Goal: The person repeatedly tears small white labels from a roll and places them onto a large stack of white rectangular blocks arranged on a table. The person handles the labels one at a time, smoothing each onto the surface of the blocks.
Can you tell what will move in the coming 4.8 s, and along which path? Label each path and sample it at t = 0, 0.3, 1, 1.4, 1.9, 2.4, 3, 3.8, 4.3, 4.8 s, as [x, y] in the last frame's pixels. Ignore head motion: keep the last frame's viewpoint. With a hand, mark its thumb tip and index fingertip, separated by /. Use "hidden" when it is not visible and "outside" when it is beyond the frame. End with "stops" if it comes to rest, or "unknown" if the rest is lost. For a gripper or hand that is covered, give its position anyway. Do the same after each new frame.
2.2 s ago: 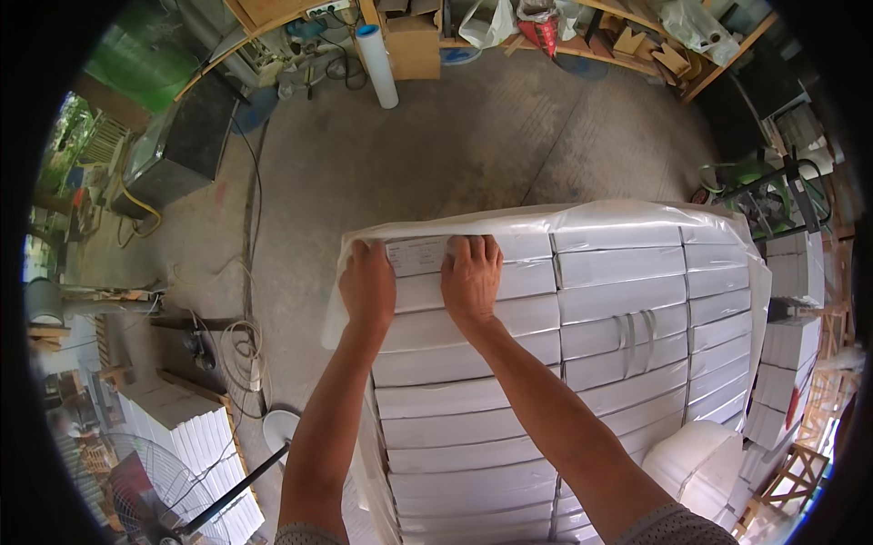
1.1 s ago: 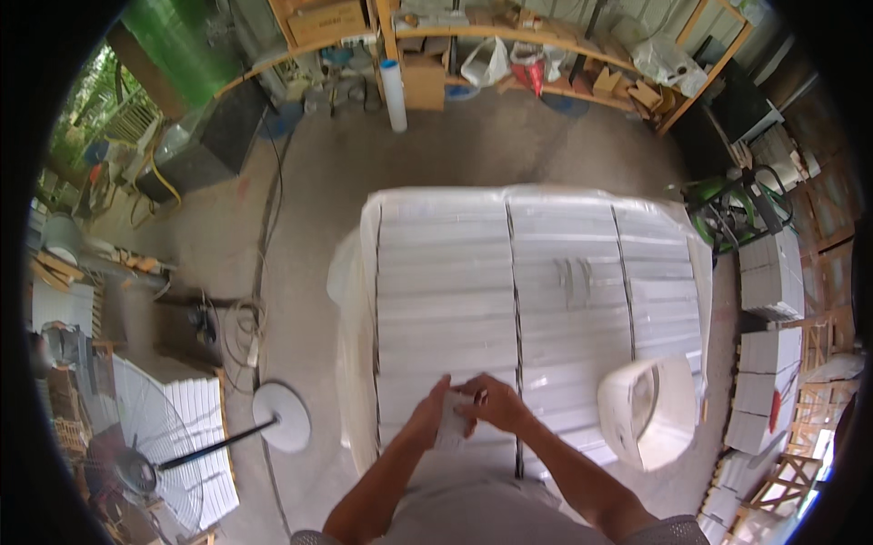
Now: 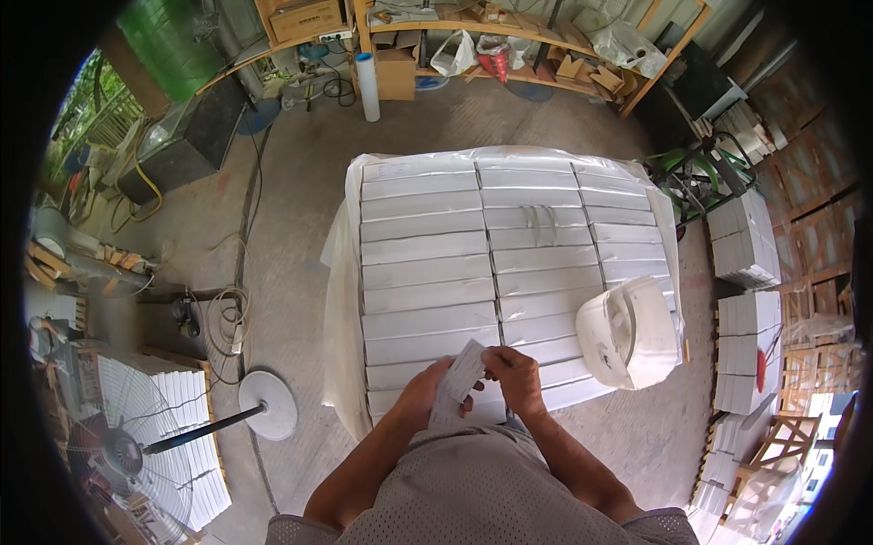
small white printed label: [464, 371] [457, 387] [449, 391] [457, 379] [465, 376] [460, 369] [477, 375] [540, 352] [541, 372] [552, 348]
stack of white labels: [445, 409] [441, 413] [433, 416] [441, 410] [450, 403] [458, 390] [471, 397] hidden hidden hidden
white label backing paper: hidden hidden hidden hidden hidden hidden hidden [544, 351] [635, 333] hidden
left hand: [445, 355]/[475, 371] [460, 370]/[467, 375] [458, 381]/[465, 382] [465, 384]/[469, 387] [463, 378]/[468, 380] [465, 367]/[470, 364] [481, 370]/[483, 376] [538, 362]/[532, 363] [625, 327]/[620, 320] [550, 339]/[531, 341]
right hand: [486, 356]/[481, 358] [476, 371]/[473, 374] [475, 376]/[469, 383] [476, 380]/[473, 382] [477, 375]/[478, 375] [475, 365]/[475, 361] [493, 367]/[487, 367] [547, 348]/[540, 352] [551, 369]/[541, 373] [564, 350]/[573, 349]

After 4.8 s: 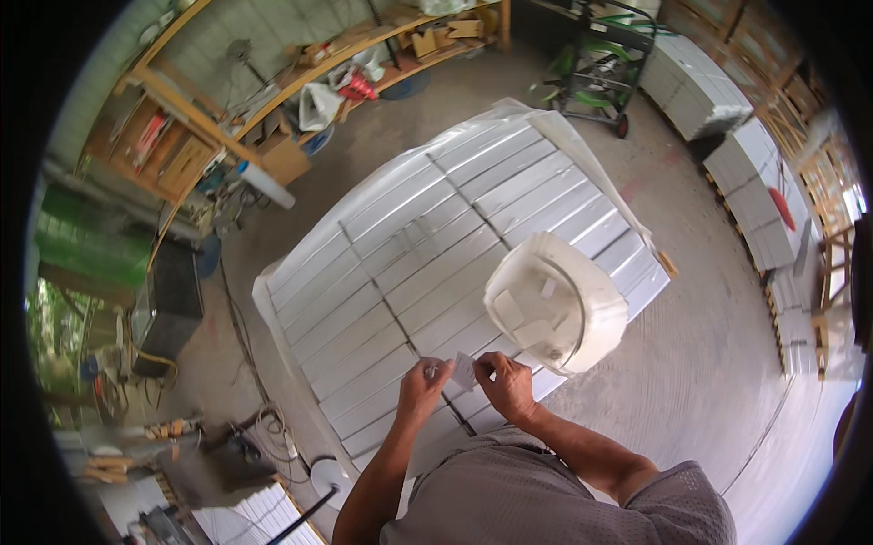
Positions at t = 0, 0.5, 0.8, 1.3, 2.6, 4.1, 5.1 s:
small white printed label: [462, 371] [424, 372] [389, 360] [311, 300] [296, 282] [290, 289] [290, 289]
stack of white labels: hidden hidden hidden hidden hidden [406, 439] [405, 471]
left hand: [452, 365]/[443, 370] [420, 388]/[423, 389] [387, 375]/[391, 377] [308, 308]/[312, 312] [293, 290]/[289, 294] [377, 405]/[402, 420] [383, 429]/[412, 434]
right hand: [478, 366]/[486, 361] [444, 355]/[450, 356] [412, 346]/[418, 350] [332, 292]/[340, 294] [315, 279]/[319, 276] [400, 420]/[407, 412] [410, 418]/[415, 418]

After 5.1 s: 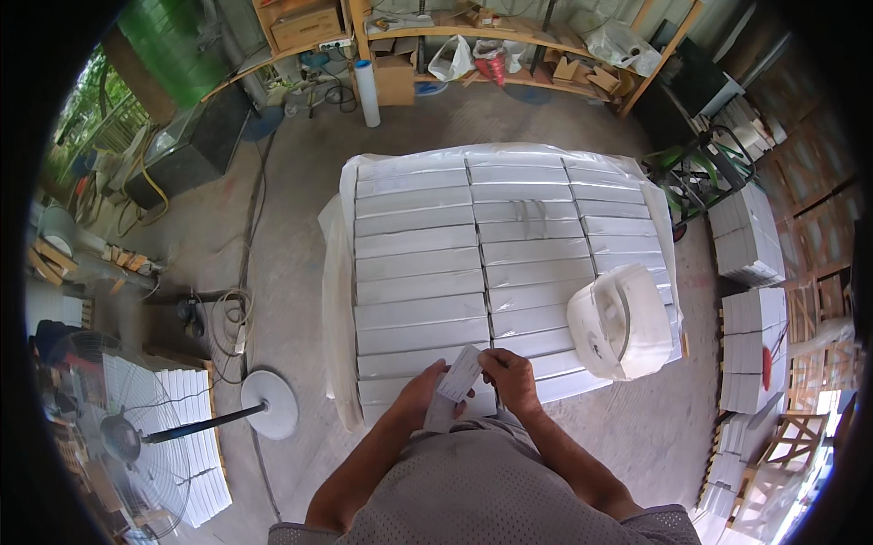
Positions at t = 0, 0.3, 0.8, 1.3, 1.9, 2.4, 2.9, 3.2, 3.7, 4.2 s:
small white printed label: [461, 373] [457, 381] [449, 383] [448, 389] [448, 384] [453, 373] stops
left hand: [440, 359]/[467, 376] [439, 358]/[457, 375] [453, 371]/[462, 375] [455, 375]/[464, 379] [454, 373]/[459, 377] [458, 370]/[453, 367] [451, 368]/[458, 371] [451, 368]/[456, 373] [456, 374]/[456, 377] [449, 363]/[454, 364]
right hand: [482, 357]/[478, 361] [477, 362]/[470, 366] [480, 365]/[467, 373] [473, 372]/[465, 377] [469, 371]/[463, 376] [467, 370]/[469, 365] [470, 362]/[463, 373] [464, 368]/[461, 374] [465, 373]/[466, 373] [472, 368]/[474, 358]

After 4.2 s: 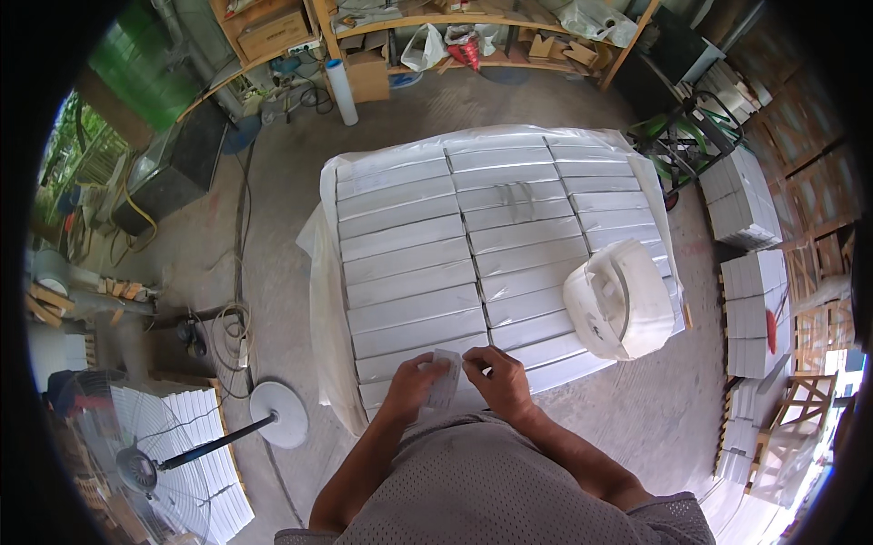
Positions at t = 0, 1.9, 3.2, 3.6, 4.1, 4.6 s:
small white printed label: [445, 375] [533, 367] [432, 259] [382, 209] [374, 203] [373, 205]
left hand: [445, 361]/[451, 361] [614, 294]/[610, 282] [412, 266]/[413, 273] [367, 211]/[364, 217] [357, 208]/[353, 211] [356, 210]/[350, 211]
right hand: [469, 364]/[471, 354] [538, 363]/[534, 359] [453, 257]/[454, 261] [403, 207]/[408, 212] [390, 206]/[394, 207] [391, 209]/[396, 206]

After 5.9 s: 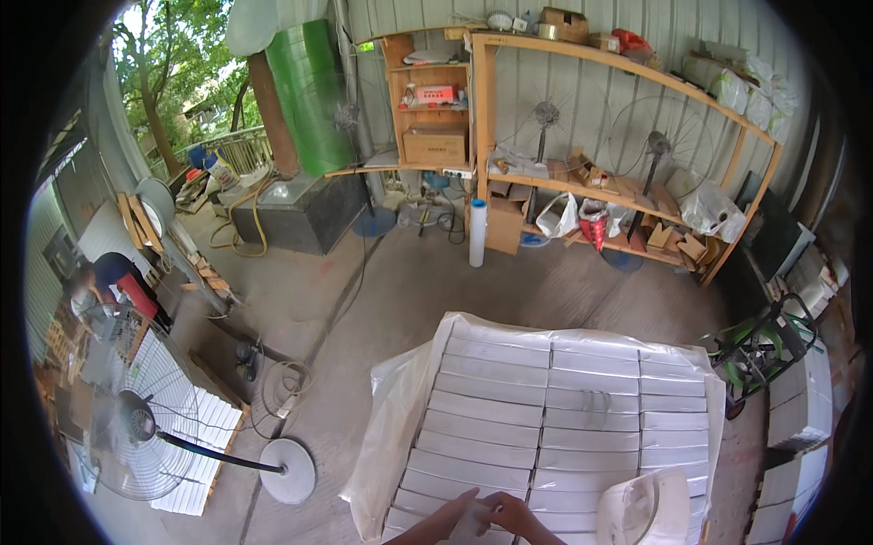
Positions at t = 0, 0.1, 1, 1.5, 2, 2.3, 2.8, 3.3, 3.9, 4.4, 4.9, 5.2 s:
small white printed label: hidden hidden hidden [487, 535] [503, 529] [498, 534] [497, 536] [495, 534] [497, 536] [501, 537] [510, 537] [536, 538]
stack of white labels: [469, 522] [472, 527] outside outside outside outside outside outside outside outside hidden hidden
left hand: [476, 492]/[494, 511] [478, 498]/[496, 517] [490, 513]/[508, 536] [487, 513]/[507, 526] [483, 514]/[504, 530] [505, 526]/[508, 526] [501, 528]/[502, 527] [502, 527]/[502, 526] [503, 530]/[501, 531] [505, 526]/[506, 529] [511, 530]/[511, 532] [532, 532]/[527, 529]
right hand: [479, 514]/[484, 501] [481, 520]/[487, 510] [497, 533]/[498, 531] [507, 523]/[505, 519] [527, 520]/[520, 520] [520, 528]/[513, 527] [527, 529]/[514, 532] [516, 529]/[513, 529] [512, 535]/[512, 530] [519, 533]/[523, 527] [534, 529]/[529, 529] [538, 528]/[536, 525]

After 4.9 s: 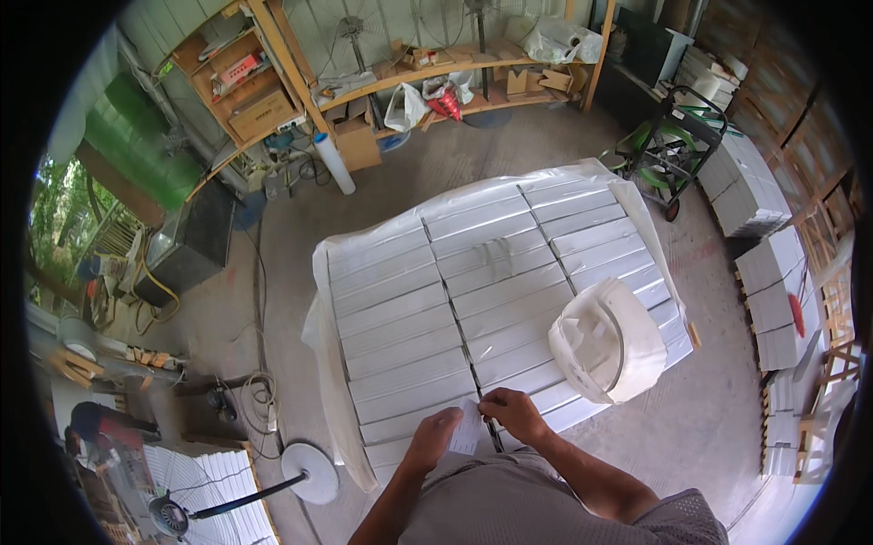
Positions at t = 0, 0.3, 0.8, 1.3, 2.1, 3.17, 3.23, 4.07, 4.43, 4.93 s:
small white printed label: [467, 425] [495, 414] [543, 388] [518, 410] [467, 381] [364, 299] stops
white label backing paper: hidden hidden [543, 379] [586, 337] hidden hidden hidden hidden hidden hidden
left hand: [460, 417]/[466, 419] [482, 410]/[481, 409] [524, 386]/[519, 382] [584, 345]/[582, 335] [459, 396]/[460, 399] [355, 305]/[351, 309] [356, 305]/[351, 308] [353, 309]/[345, 312] [353, 319]/[349, 310] [376, 344]/[384, 345]
right hand: [484, 405]/[483, 407] [489, 403]/[488, 401] [528, 395]/[524, 402] [522, 403]/[519, 405] [486, 374]/[492, 370] [380, 301]/[386, 303] [380, 301]/[386, 304] [381, 305]/[386, 305] [382, 306]/[383, 299] [399, 344]/[400, 334]

